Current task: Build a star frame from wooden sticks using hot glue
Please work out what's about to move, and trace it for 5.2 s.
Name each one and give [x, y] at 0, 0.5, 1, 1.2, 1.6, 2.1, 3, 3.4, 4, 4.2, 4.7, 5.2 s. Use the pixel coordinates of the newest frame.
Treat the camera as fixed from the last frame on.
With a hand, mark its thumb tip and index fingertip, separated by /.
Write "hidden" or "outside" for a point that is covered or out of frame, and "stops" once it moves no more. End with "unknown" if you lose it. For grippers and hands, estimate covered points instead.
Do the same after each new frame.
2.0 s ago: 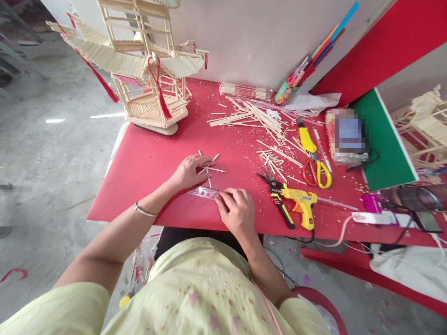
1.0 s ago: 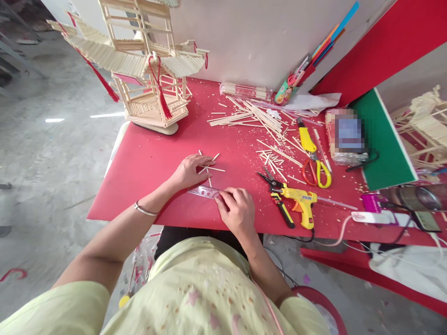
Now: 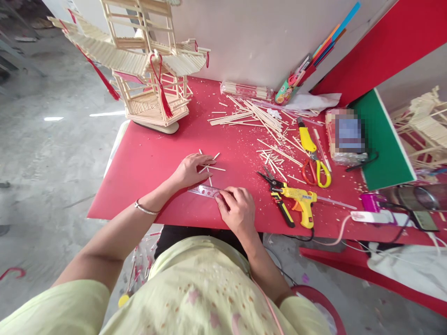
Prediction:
clear plastic ruler: [209, 192] [209, 192] [209, 192] [209, 191] [209, 192] [210, 198] [231, 182] [217, 174] stops
left hand: [213, 174]/[216, 159] [213, 173]/[216, 159] [213, 173]/[215, 160] [213, 173]/[215, 160] [213, 173]/[216, 160] [212, 173]/[215, 160] [208, 168]/[211, 158] [197, 163]/[199, 160] [196, 159]/[201, 155] [198, 160]/[201, 155] [203, 170]/[202, 157] [203, 169]/[202, 158]
right hand: [219, 197]/[219, 192] [219, 197]/[218, 192] [218, 198]/[219, 192] [219, 197]/[219, 192] [218, 198]/[219, 193] [224, 207]/[219, 199] [234, 179]/[232, 179] [218, 171]/[217, 172] stops

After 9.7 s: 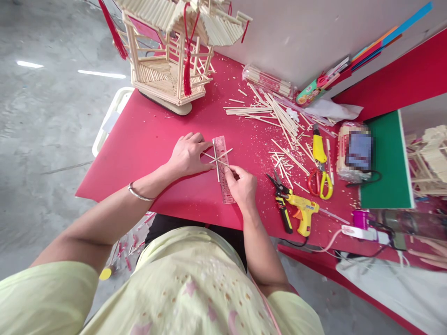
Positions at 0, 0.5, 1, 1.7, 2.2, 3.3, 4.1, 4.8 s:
clear plastic ruler: [224, 170] [224, 170] [226, 170] [240, 165] [229, 144] [223, 149] stops
right hand: [227, 168]/[224, 168] [227, 168]/[225, 168] [228, 167]/[226, 167] [246, 158]/[242, 152] [233, 141]/[235, 124] [226, 145]/[224, 136] stops

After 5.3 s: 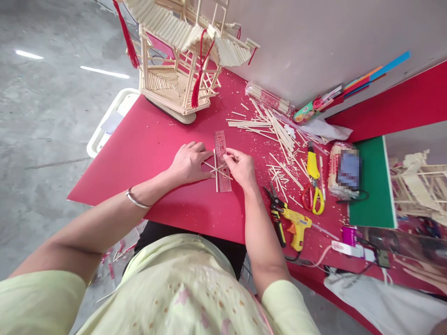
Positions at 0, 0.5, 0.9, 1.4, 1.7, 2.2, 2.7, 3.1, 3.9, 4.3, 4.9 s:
clear plastic ruler: [223, 162] [227, 158] [226, 155] [205, 149] [210, 156] [212, 157] [209, 156] stops
left hand: [215, 175]/[213, 156] [215, 175]/[213, 156] [204, 160]/[203, 157] [202, 151]/[194, 139] [204, 154]/[192, 150] [199, 152]/[193, 141] [196, 155]/[194, 140] stops
right hand: [225, 156]/[223, 149] [231, 153]/[229, 145] [231, 152]/[227, 145] [216, 154]/[211, 150] [235, 166]/[232, 163] [235, 167]/[233, 164] [232, 167]/[231, 164] stops

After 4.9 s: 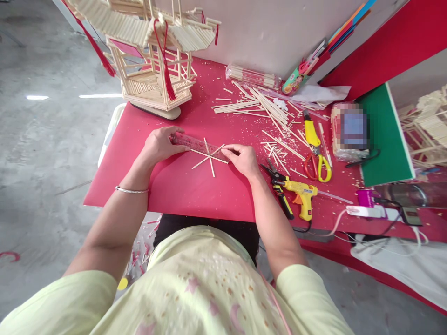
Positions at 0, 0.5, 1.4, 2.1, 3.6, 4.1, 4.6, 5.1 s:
clear plastic ruler: [198, 145] [199, 145] [208, 133] [227, 128] stops
left hand: [188, 149]/[182, 133] [188, 149]/[183, 134] [189, 141]/[176, 111] [199, 145]/[205, 146] [204, 149]/[203, 154] [202, 147]/[206, 151] [202, 150]/[208, 151] [206, 163]/[212, 158]
right hand: [223, 150]/[221, 148] [223, 150]/[221, 149] [233, 142]/[231, 144] [237, 142]/[234, 134] [219, 166]/[219, 168] [215, 167]/[216, 169] [212, 170]/[211, 171] [209, 173]/[211, 169]

